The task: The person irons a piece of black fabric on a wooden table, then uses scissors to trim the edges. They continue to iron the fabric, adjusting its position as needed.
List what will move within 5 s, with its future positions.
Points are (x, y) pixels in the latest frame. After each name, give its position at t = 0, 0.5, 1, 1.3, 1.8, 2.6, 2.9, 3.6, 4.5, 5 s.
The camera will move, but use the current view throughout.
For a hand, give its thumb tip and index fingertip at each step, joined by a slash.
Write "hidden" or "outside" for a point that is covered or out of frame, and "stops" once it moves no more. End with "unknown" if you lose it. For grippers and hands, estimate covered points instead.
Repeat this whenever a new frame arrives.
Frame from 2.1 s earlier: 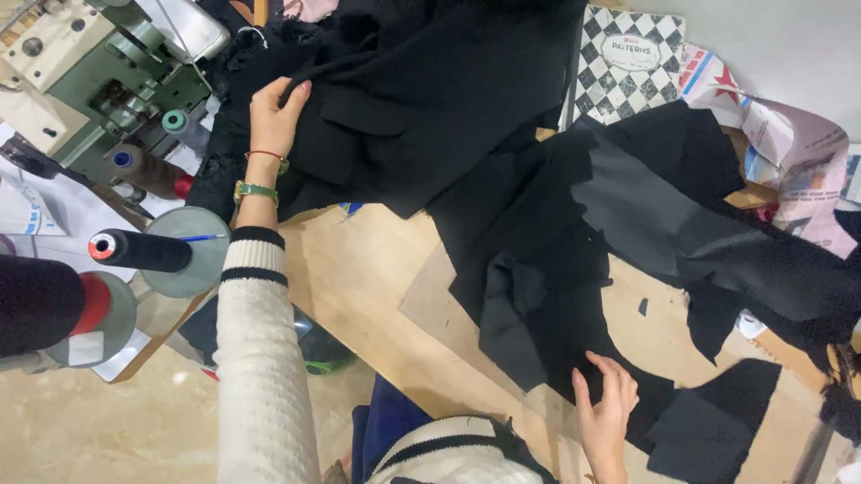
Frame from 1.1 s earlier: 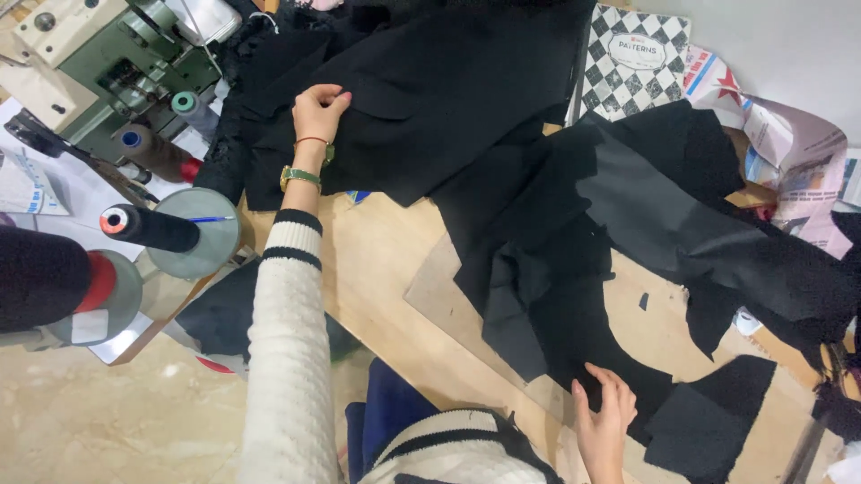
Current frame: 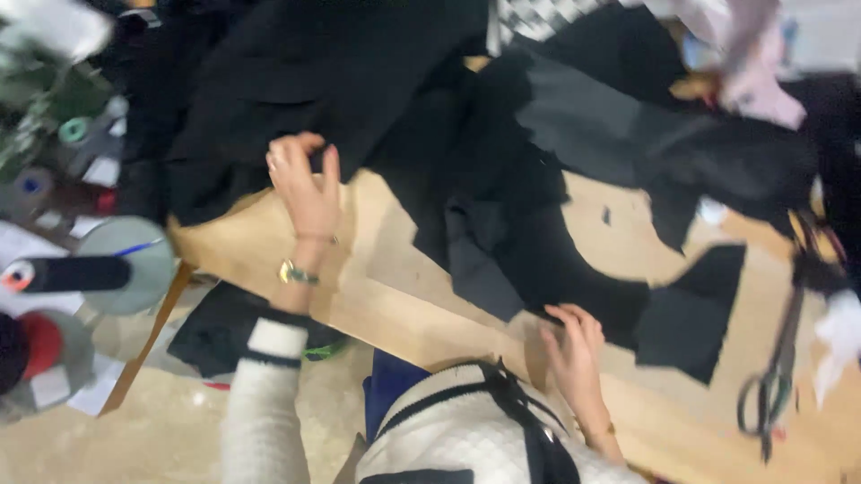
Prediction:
long irregular dark gray fabric scrap: (480, 258) (480, 258) (480, 258) (480, 258) (480, 258) (476, 258) (477, 258) (530, 294) (544, 286) (535, 316)
left hand: (329, 150)/(320, 145) (577, 359)/(593, 342) (632, 382)/(653, 350) (631, 382)/(653, 354) (492, 315)/(498, 299) (479, 303)/(472, 302) (490, 305)/(480, 303) (499, 276)/(496, 273) (536, 328)/(545, 302) (499, 290)/(502, 293)
right hand: (546, 330)/(548, 310) (597, 383)/(609, 364) (665, 388)/(674, 374) (675, 377)/(682, 361) (544, 349)/(541, 329) (498, 335)/(501, 306) (484, 332)/(494, 299) (585, 316)/(581, 316) (605, 324)/(622, 305) (634, 374)/(640, 336)

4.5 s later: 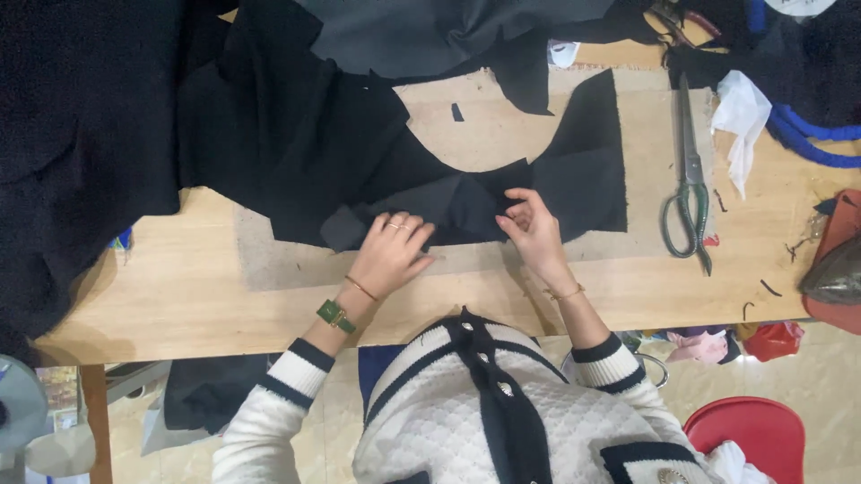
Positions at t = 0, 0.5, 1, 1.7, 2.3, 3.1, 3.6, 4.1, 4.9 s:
steam iron with red handle: (837, 274) (837, 274) (837, 274) (837, 274) (837, 274) (837, 274) (837, 274) (837, 274) (627, 197)
long irregular dark gray fabric scrap: (433, 211) (421, 248) (438, 216) (449, 210) (432, 208) stops
square dark gray fabric patch: (581, 192) (581, 192) (581, 192) (576, 188) (592, 190) (612, 185) stops
left hand: (436, 257)/(432, 228) (355, 246)/(360, 247) (378, 188)/(376, 189) (406, 176)/(403, 166) (524, 241)/(524, 216) (580, 260)/(582, 213) (585, 263)/(586, 211) (588, 263)/(583, 210) (575, 261)/(570, 226)
right hand: (501, 220)/(509, 194) (529, 259)/(521, 220) (518, 200)/(519, 171) (587, 190)/(592, 174) (593, 223)/(598, 207) (680, 241)/(692, 216) unknown

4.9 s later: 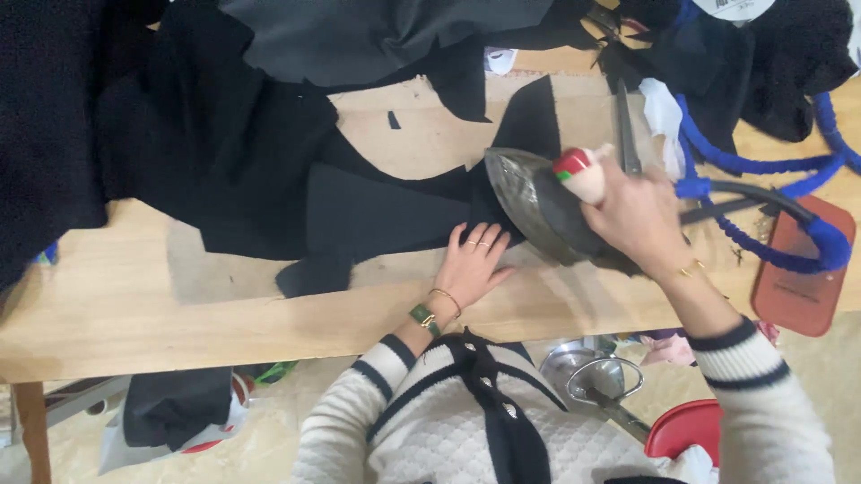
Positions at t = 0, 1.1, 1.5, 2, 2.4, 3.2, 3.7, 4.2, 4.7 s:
steam iron with red handle: (572, 204) (543, 195) (542, 198) (545, 187) (548, 184) (553, 180) (549, 177) (556, 185) (556, 185)
long irregular dark gray fabric scrap: (377, 218) (377, 218) (377, 218) (377, 218) (377, 218) (366, 214) (372, 214) (373, 290) (388, 229)
left hand: (513, 270)/(508, 235) (512, 270)/(512, 242) (511, 271)/(512, 243) (511, 271)/(512, 243) (511, 274)/(512, 247) (445, 243)/(442, 229) (331, 223)/(310, 221) (400, 333)/(407, 330) (372, 162)/(363, 134)
right hand: (590, 200)/(606, 174) (521, 184)/(538, 153) (536, 178)/(548, 155) (540, 171)/(548, 147) (545, 168)/(552, 143) (545, 167)/(556, 142) (526, 179)/(554, 135) (389, 346)/(362, 301) (439, 224)/(451, 199)

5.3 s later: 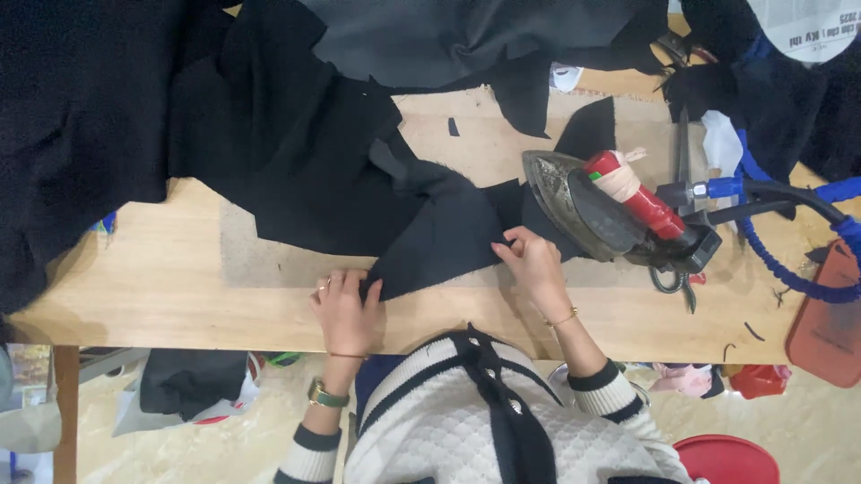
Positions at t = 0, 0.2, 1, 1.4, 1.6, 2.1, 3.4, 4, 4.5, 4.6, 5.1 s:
large green-handled scissors: (682, 188) (682, 188) (682, 188) (682, 188) (682, 188) (682, 188) (682, 188) (682, 209) (717, 302) (728, 344) (773, 408)
long irregular dark gray fabric scrap: (437, 231) (438, 215) (464, 205) (466, 208) (466, 209) (463, 212) (463, 205) (478, 203) (477, 212) (475, 213) (475, 221)
left hand: (380, 283)/(365, 278) (388, 240)/(376, 231) (386, 215)/(373, 197) (386, 218)/(371, 198) (385, 218)/(372, 197) (386, 221)/(371, 199) (527, 262)/(526, 220) (479, 165)/(477, 131) (504, 133)/(485, 117) (501, 130)/(492, 128) (482, 188)/(476, 192)
right hand: (499, 250)/(504, 239) (499, 228)/(505, 218) (521, 232)/(533, 214) (518, 245)/(527, 229) (522, 243)/(532, 227) (523, 243)/(540, 225) (608, 195)/(658, 159) (674, 277)/(703, 251) (695, 364)/(733, 357) (697, 392)/(733, 387) (706, 387)/(736, 391)

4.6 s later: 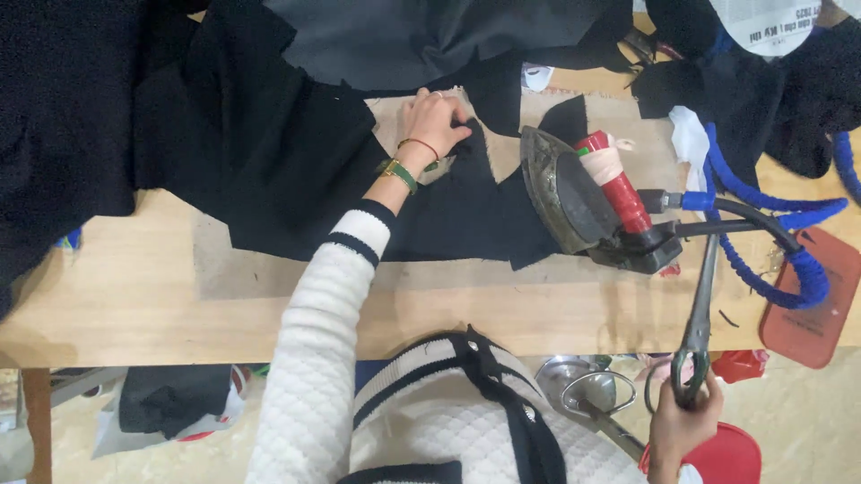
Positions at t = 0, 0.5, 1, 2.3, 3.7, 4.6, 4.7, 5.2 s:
large green-handled scissors: (698, 329) (740, 390) (580, 345) (515, 313) (566, 341) (566, 339) (563, 336) (556, 338)
long irregular dark gray fabric scrap: (451, 211) (447, 218) (422, 241) (421, 258) (437, 249) (414, 236) (412, 231) (432, 225)
left hand: (472, 128)/(463, 126) (451, 185)/(446, 190) (418, 286)/(414, 286) (417, 334)/(417, 333) (482, 222)/(477, 213) (456, 267)/(447, 274) (460, 263)/(451, 269) (469, 161)/(475, 154)
right hand: (671, 377)/(704, 370) (676, 371)/(705, 374) (604, 368)/(575, 335) (528, 314)/(497, 328) (571, 378)/(570, 330) (565, 370)/(567, 326) (564, 371)/(565, 326) (556, 371)/(560, 329)

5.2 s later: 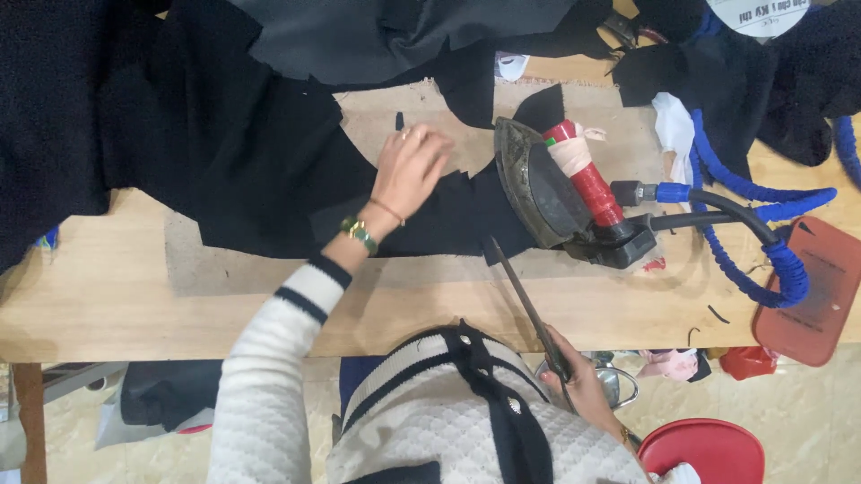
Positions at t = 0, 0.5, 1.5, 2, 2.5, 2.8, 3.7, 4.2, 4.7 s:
large green-handled scissors: (543, 336) (536, 331) (524, 328) (507, 314) (485, 286) (468, 287) (452, 273) (596, 350) (684, 294)
long irregular dark gray fabric scrap: (410, 222) (385, 220) (343, 225) (337, 223) (353, 231) (349, 231) (357, 230) (385, 249) (386, 249)
left hand: (444, 156)/(450, 149) (462, 241)/(456, 210) (343, 220)/(332, 207) (401, 257)/(401, 253) (413, 273)/(413, 272) (413, 276)/(412, 274) (427, 282)/(422, 273) (418, 219)/(408, 218) (411, 203)/(408, 192)
right hand: (538, 370)/(545, 327) (531, 365)/(534, 321) (526, 360)/(522, 320) (518, 326)/(490, 299) (482, 301)/(475, 272) (461, 300)/(455, 275) (453, 286)/(441, 261) (582, 394)/(607, 343) (659, 318)/(696, 302)

